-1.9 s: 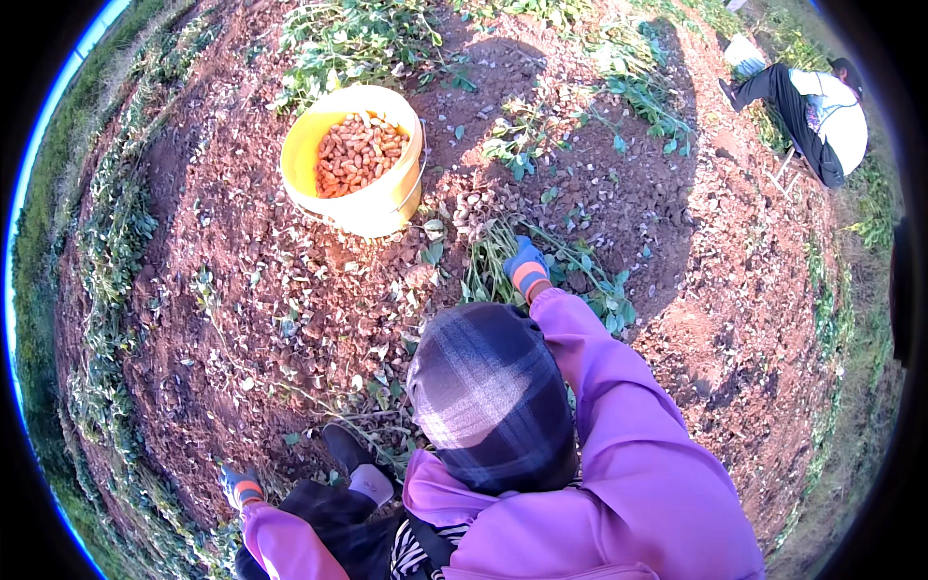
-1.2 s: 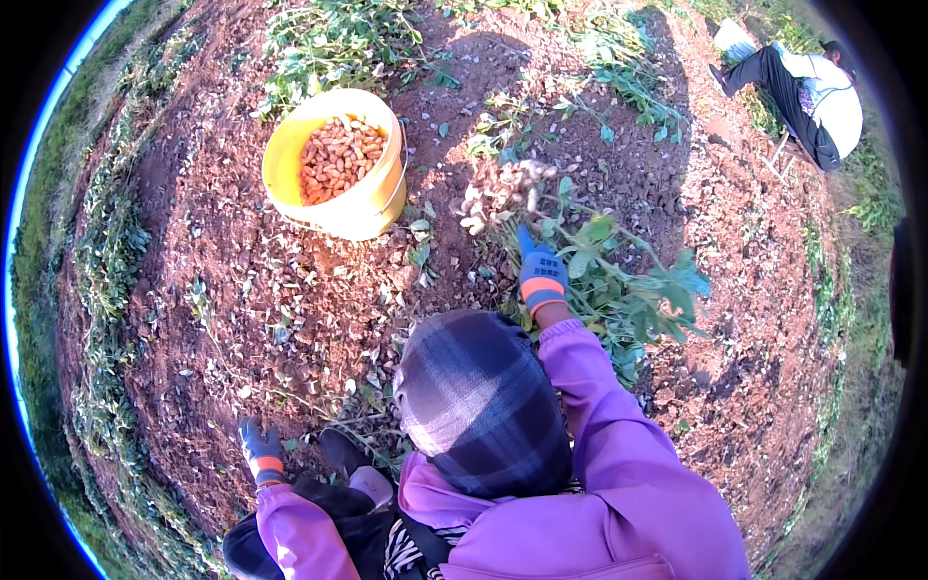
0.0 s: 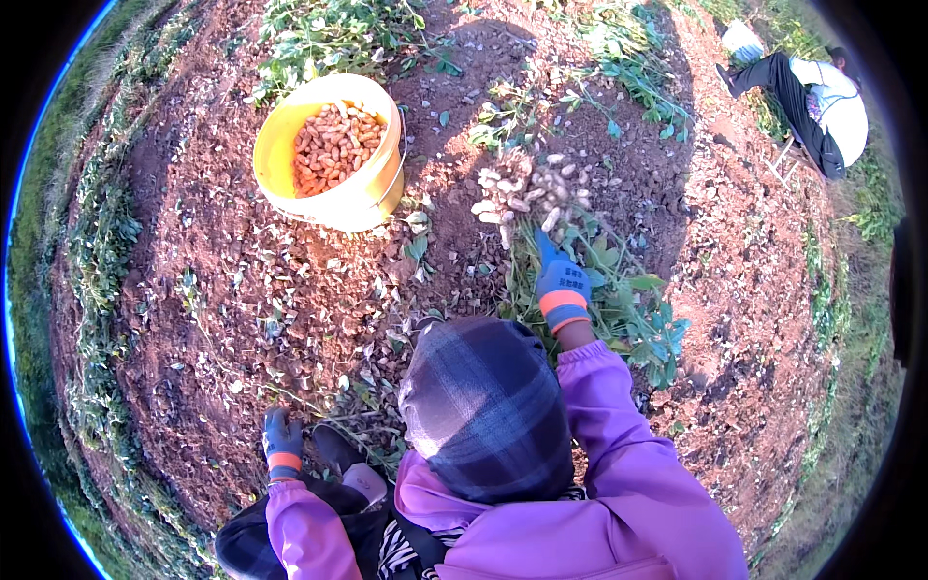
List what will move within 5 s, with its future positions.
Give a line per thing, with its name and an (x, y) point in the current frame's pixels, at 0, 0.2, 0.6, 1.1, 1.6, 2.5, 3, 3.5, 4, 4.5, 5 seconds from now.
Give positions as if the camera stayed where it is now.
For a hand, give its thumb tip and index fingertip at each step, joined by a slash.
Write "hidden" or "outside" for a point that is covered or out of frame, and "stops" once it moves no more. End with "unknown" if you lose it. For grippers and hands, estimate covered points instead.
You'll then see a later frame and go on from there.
leafy peanut plant with pods: (568, 254) (548, 255) (542, 265) (532, 253) (432, 264) (290, 338) (225, 386) (263, 430) (255, 444) (257, 433) (256, 434)
left hand: (293, 422)/(287, 412) (298, 420)/(292, 410) (317, 416)/(312, 405) (362, 391)/(359, 380) (396, 307)/(406, 298) (213, 341)/(228, 326) (155, 412)/(158, 387) (196, 437)/(193, 399) (222, 448)/(215, 377) (220, 418)/(216, 387) (226, 407)/(222, 383)
right hand: (556, 268)/(546, 233) (547, 248)/(535, 228) (541, 265)/(532, 243) (544, 268)/(535, 234) (451, 320)/(429, 273) (373, 335)/(353, 319) (433, 274)/(413, 257) (291, 375)/(272, 359) (240, 410)/(234, 398) (248, 402)/(242, 395) (260, 421)/(248, 411)

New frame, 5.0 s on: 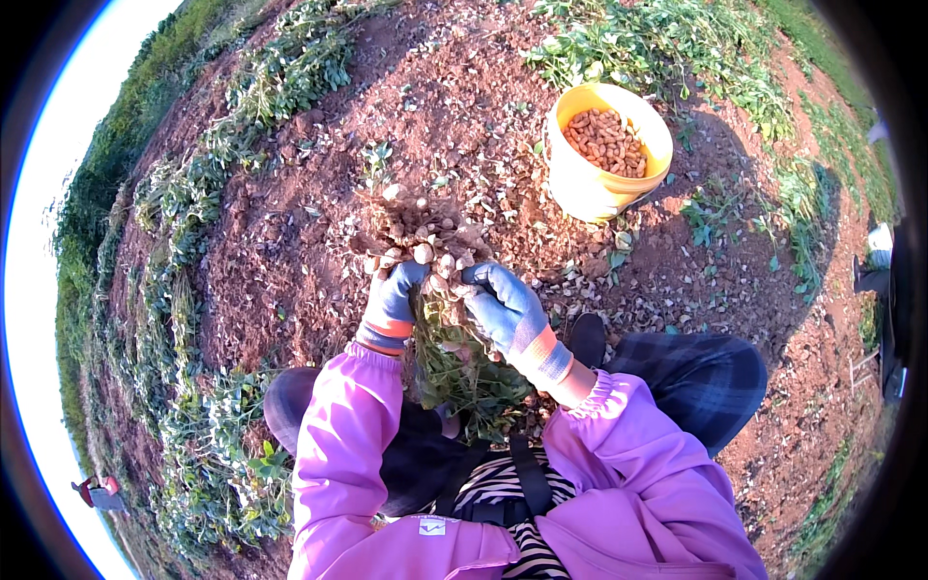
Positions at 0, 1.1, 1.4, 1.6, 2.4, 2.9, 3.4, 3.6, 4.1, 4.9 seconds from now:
leafy peanut plant with pods: (442, 307) (443, 313) (446, 317) (444, 317) (449, 318) (451, 310) (462, 317) (478, 311) (481, 313) (491, 324)
left hand: (423, 266)/(429, 245) (406, 253)/(426, 244) (415, 257)/(429, 242) (418, 263)/(426, 245) (455, 255)/(445, 235) (448, 235)/(441, 218) (470, 243)/(454, 223) (487, 249)/(466, 234) (479, 244)/(455, 231) (501, 267)/(488, 241)
right hand: (473, 297)/(464, 282) (483, 269)/(479, 256) (450, 264)/(443, 249) (460, 279)/(453, 267) (480, 325)/(472, 299) (490, 293)/(489, 289) (451, 243)/(442, 211) (471, 228)/(472, 208) (513, 248)/(508, 219) (509, 282)/(517, 280)

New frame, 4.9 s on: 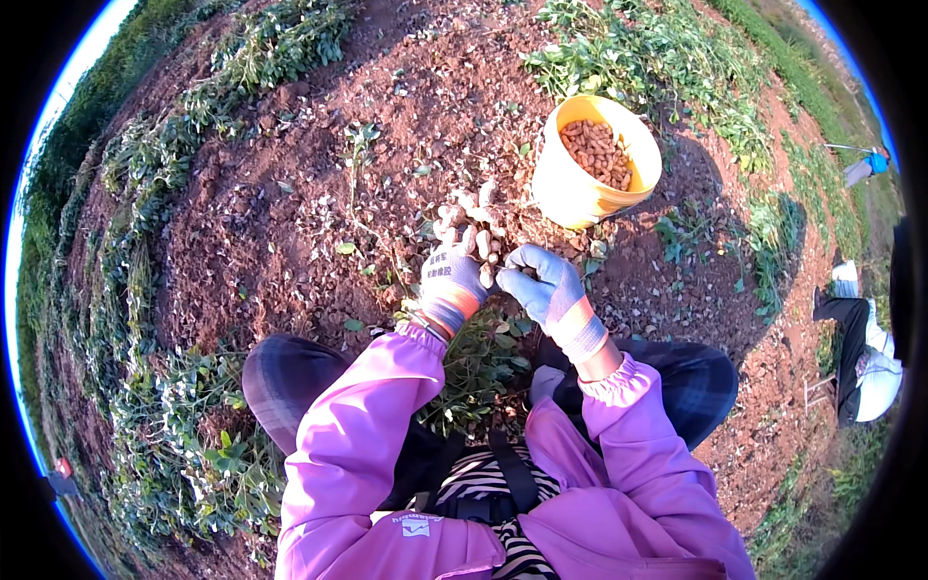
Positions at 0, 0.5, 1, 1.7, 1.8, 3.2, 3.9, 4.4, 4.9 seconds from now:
leafy peanut plant with pods: (476, 319) (481, 326) (462, 314) (470, 318) (473, 317) (493, 326) (500, 328) (501, 340) (504, 349)
left hand: (487, 263)/(475, 236) (498, 270)/(483, 236) (492, 245)/(451, 224) (485, 257)/(453, 225) (494, 254)/(458, 224) (508, 267)/(496, 248) (536, 291)/(508, 265) (536, 287)/(520, 278) (531, 286)/(520, 267)
right hand: (503, 278)/(509, 277) (514, 285)/(523, 292) (499, 331)/(507, 335) (483, 279)/(492, 261) (484, 284)/(487, 272) (500, 266)/(503, 237) (547, 197)/(539, 203) (504, 263)/(499, 227) (512, 252)/(510, 234)

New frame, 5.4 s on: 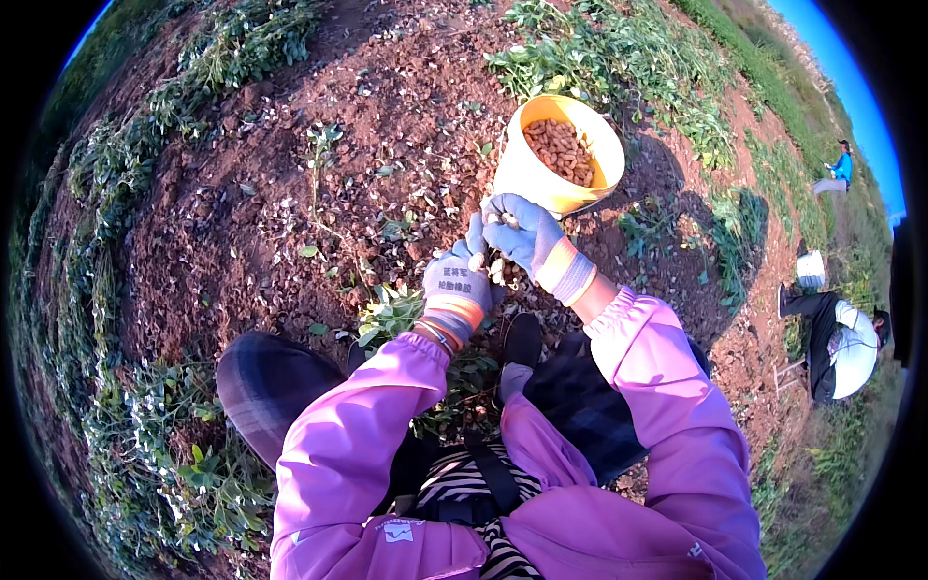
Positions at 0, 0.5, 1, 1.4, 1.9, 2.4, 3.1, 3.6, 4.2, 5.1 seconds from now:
leafy peanut plant with pods: (476, 341) (476, 335) (469, 333) (474, 331) (474, 335) (472, 330) (437, 306) (420, 312) (430, 325) (393, 331)
left hand: (496, 289)/(471, 236) (497, 295)/(469, 220) (494, 289)/(460, 216) (489, 281)/(469, 221) (496, 281)/(484, 259) (494, 280)/(478, 228) (452, 245)/(442, 207) (421, 246)/(419, 208) (436, 256)/(441, 218) (333, 251)/(342, 236)
right hand: (486, 227)/(484, 225) (555, 162)/(552, 171) (545, 179)/(541, 165) (491, 270)/(488, 256) (479, 251)/(476, 245) (490, 240)/(486, 229) (520, 238)/(519, 230) (451, 299)/(455, 303) (453, 330)/(448, 337) (505, 271)/(494, 264)

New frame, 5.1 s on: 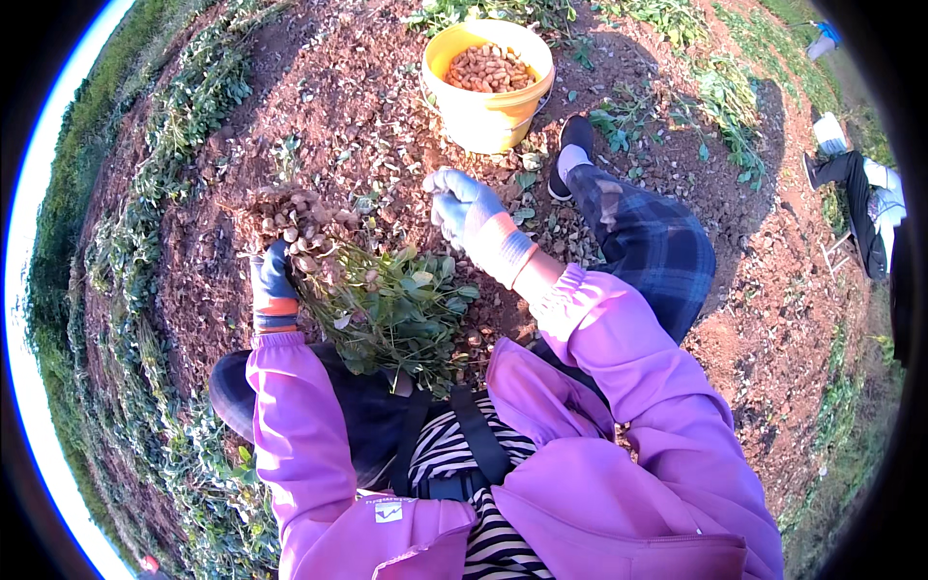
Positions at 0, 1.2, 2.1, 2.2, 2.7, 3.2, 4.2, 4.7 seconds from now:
leafy peanut plant with pods: (360, 287) (358, 256) (359, 272) (359, 273) (354, 286) (353, 289) (366, 285) (371, 289)
left hand: (282, 234)/(290, 219) (301, 205)/(314, 182) (323, 221)/(326, 207) (313, 226)/(315, 212) (289, 237)/(294, 227) (300, 237)/(301, 227) (324, 233)/(319, 232) (333, 237)/(328, 232)
right hand: (437, 197)/(424, 193) (378, 275)/(398, 232) (392, 289)/(405, 266) (388, 294)/(404, 261) (374, 257)/(367, 228) (393, 269)/(389, 255) (408, 271)/(409, 265) (410, 281)/(424, 284)

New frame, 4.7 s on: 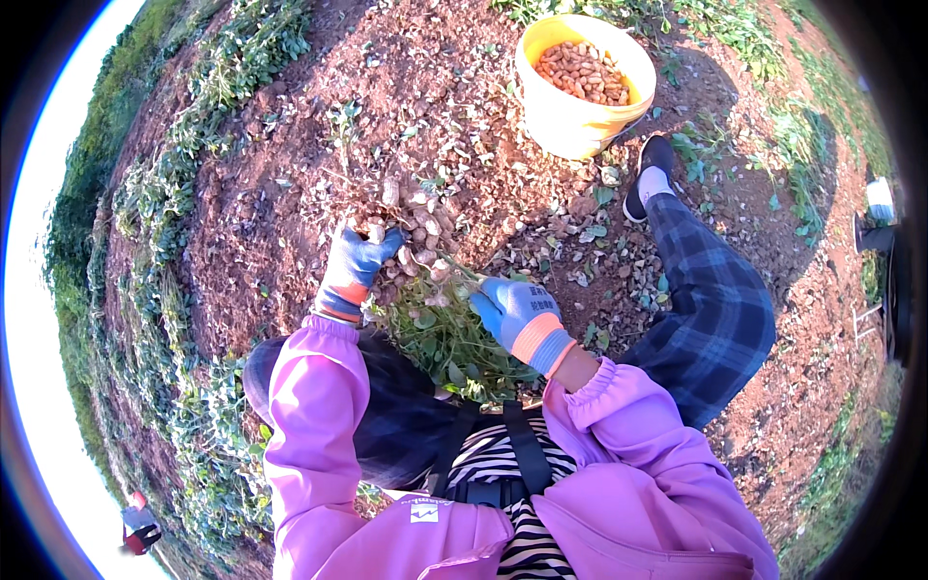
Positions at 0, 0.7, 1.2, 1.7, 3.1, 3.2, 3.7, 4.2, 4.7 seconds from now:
leafy peanut plant with pods: (432, 297) (412, 286) (422, 292) (425, 290) (437, 279) (438, 279) (428, 281) (429, 285) (422, 286)
left hand: (396, 234)/(390, 226) (362, 211)/(366, 208) (375, 215)/(376, 225) (378, 218)/(379, 229) (378, 241)/(387, 234) (380, 241)/(387, 233) (386, 240)/(390, 227) (402, 229)/(399, 211) (386, 229)/(387, 223)
right hand: (477, 297)/(490, 300) (494, 329)/(501, 327) (465, 267)/(453, 272) (530, 147)/(517, 153) (593, 46)/(583, 50) (597, 40)/(591, 42) (525, 172)/(523, 142) (408, 219)/(426, 204) (442, 214)/(437, 211)

